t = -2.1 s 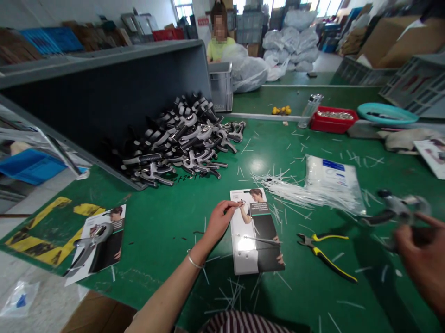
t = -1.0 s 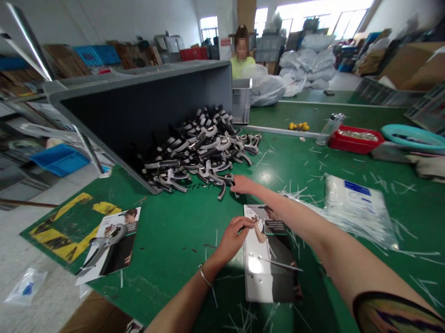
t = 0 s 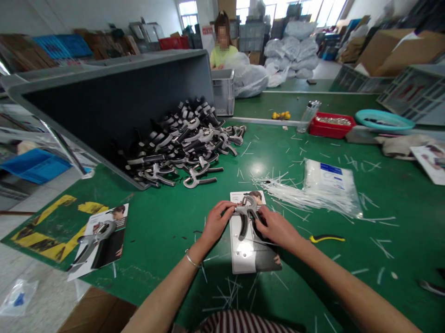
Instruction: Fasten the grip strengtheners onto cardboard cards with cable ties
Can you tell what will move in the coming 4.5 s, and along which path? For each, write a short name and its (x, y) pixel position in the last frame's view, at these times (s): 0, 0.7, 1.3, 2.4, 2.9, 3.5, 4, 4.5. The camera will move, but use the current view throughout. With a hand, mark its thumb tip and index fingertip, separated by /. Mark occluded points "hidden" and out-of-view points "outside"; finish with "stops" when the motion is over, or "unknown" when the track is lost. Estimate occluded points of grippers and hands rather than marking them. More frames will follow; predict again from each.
grey and black grip strengthener: (248, 212) (250, 215) (252, 216) (252, 218) (251, 218) (248, 223) (246, 226) (243, 226)
left hand: (234, 210)/(238, 209) (251, 211)/(254, 212) (252, 213)/(254, 213) (250, 215)/(253, 215) (252, 218)/(253, 219) (257, 247)/(256, 248) (236, 243)/(239, 239) (233, 235)/(234, 239)
right hand: (256, 220)/(257, 218) (253, 217)/(253, 220) (254, 221)/(254, 225) (253, 222)/(252, 225) (255, 220)/(253, 222) (255, 219)/(251, 215) (249, 248)/(247, 249) (252, 237)/(246, 236)

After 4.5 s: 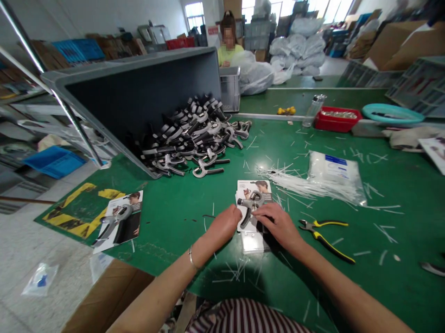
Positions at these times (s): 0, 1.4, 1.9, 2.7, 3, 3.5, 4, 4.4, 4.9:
grey and black grip strengthener: (250, 205) (254, 205) (257, 204) (263, 211) (264, 208) (264, 215) (261, 212) (259, 216) (233, 208)
printed cardboard card: (254, 216) (256, 215) (259, 214) (262, 215) (262, 212) (262, 217) (258, 214) (261, 223) (230, 211)
yellow-handled cutting pliers: (316, 230) (316, 230) (316, 230) (321, 229) (305, 231) (280, 223) (279, 239) (270, 227) (289, 248)
left hand: (240, 217)/(241, 221) (250, 220)/(251, 223) (254, 223)/(253, 222) (253, 213)/(249, 208) (254, 211)/(247, 204) (254, 216)/(248, 206) (251, 210)/(247, 207) (255, 214)/(251, 207) (216, 209)/(214, 204)
right hand: (259, 216)/(253, 216) (254, 221)/(255, 222) (257, 221)/(257, 224) (328, 240)/(321, 232) (307, 242)/(290, 224) (288, 223)/(273, 201) (287, 237)/(274, 222) (277, 229)/(261, 208) (299, 248)/(284, 228)

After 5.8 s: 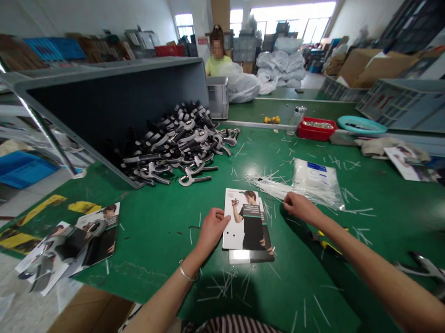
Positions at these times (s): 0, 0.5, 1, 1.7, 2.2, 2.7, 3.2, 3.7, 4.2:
printed cardboard card: (245, 219) (232, 223) (233, 223) (240, 229) (239, 229) (236, 228) (248, 203) (240, 203) (236, 189)
white cable tie: (280, 198) (257, 202) (259, 214) (255, 215) (250, 214) (249, 215) (245, 195) hidden hidden
left hand: (230, 218)/(225, 216) (224, 208)/(223, 203) (230, 219)/(231, 216) (231, 234)/(237, 223) (231, 233)/(233, 226) (230, 229)/(230, 223) (237, 197)/(242, 195) (234, 206)/(234, 202) (226, 203)/(224, 197)
right hand: (285, 205)/(284, 206) (256, 202)/(257, 203) (245, 216)/(243, 216) (245, 222)/(241, 221) (244, 221)/(241, 220) (244, 221)/(239, 219) (245, 201)/(243, 204) (280, 202)/(278, 199) (291, 196)/(290, 199)

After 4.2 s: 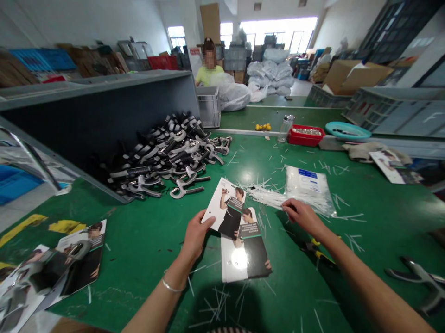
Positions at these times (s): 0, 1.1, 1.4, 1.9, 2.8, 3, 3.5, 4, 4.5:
printed cardboard card: (224, 209) (244, 226) (252, 229) (250, 233) (244, 237) (244, 239) (219, 217) (211, 196) (228, 211)
stack of printed cardboard cards: (244, 247) (244, 247) (244, 247) (244, 247) (244, 247) (244, 247) (244, 247) (228, 223) (233, 224)
white cable tie: (280, 205) (244, 208) (245, 200) (244, 205) (235, 216) (236, 217) hidden hidden hidden
left hand: (217, 217)/(217, 210) (232, 207)/(233, 205) (228, 204)/(234, 208) (224, 234)/(229, 232) (228, 221)/(229, 215) (220, 214)/(223, 212) (200, 214)/(199, 212) (208, 216)/(207, 211) (223, 228)/(216, 219)
right hand: (284, 207)/(283, 209) (243, 207)/(241, 206) (241, 205)/(242, 206) (239, 210)/(241, 210) (233, 222)/(232, 215) (232, 223)/(232, 220) (252, 243)/(246, 230) (238, 243)/(232, 229) (253, 204)/(249, 203)

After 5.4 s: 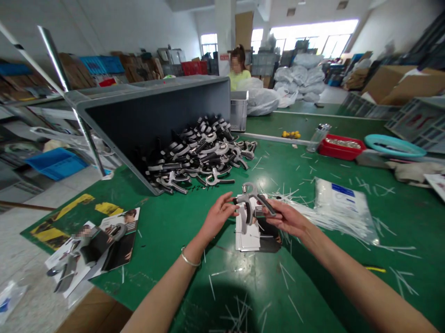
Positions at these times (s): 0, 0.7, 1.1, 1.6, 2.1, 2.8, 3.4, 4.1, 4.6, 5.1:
grey and black grip strengthener: (249, 201) (260, 215) (259, 215) (260, 214) (260, 212) (255, 217) stops
left hand: (233, 207)/(231, 195) (256, 209)/(259, 207) (259, 214)/(261, 213) (260, 215)/(263, 213) (261, 212)/(261, 216) (250, 238)/(244, 233) (252, 231)/(255, 231) (252, 231)/(252, 230) (251, 230)/(250, 228) (251, 230)/(252, 234)
right hand: (267, 201)/(266, 204) (261, 223)/(261, 225) (261, 219)/(260, 221) (260, 221)/(260, 224) (262, 216)/(260, 218) (262, 238)/(262, 240) (257, 231)/(255, 231) (257, 231)/(259, 235) (257, 231)/(258, 235) (254, 232)/(256, 232)

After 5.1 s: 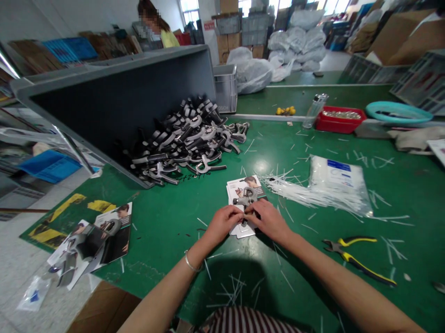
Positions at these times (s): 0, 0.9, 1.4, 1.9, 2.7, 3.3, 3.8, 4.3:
yellow-handled cutting pliers: (343, 250) (343, 250) (335, 226) (269, 221) (261, 239) (251, 237) (296, 249) (321, 239)
printed cardboard card: (247, 205) (246, 204) (245, 211) (245, 220) (228, 204) (221, 204) (140, 228) (110, 225)
grey and black grip strengthener: (247, 200) (242, 197) (243, 204) (245, 212) (229, 199) (223, 200) (141, 223) (106, 222)
left hand: (242, 214)/(243, 217) (229, 212)/(226, 209) (239, 212)/(239, 205) (241, 218)/(239, 210) (233, 209)/(225, 202) (231, 212)/(220, 204) (142, 232)/(129, 225) (160, 212)/(158, 204)
right hand: (245, 215)/(247, 215) (286, 235)/(283, 219) (337, 241)/(326, 239) (290, 225)/(270, 209) (264, 256)/(260, 233) (253, 249)/(253, 226) (299, 267)/(298, 252) (295, 198)/(294, 196)

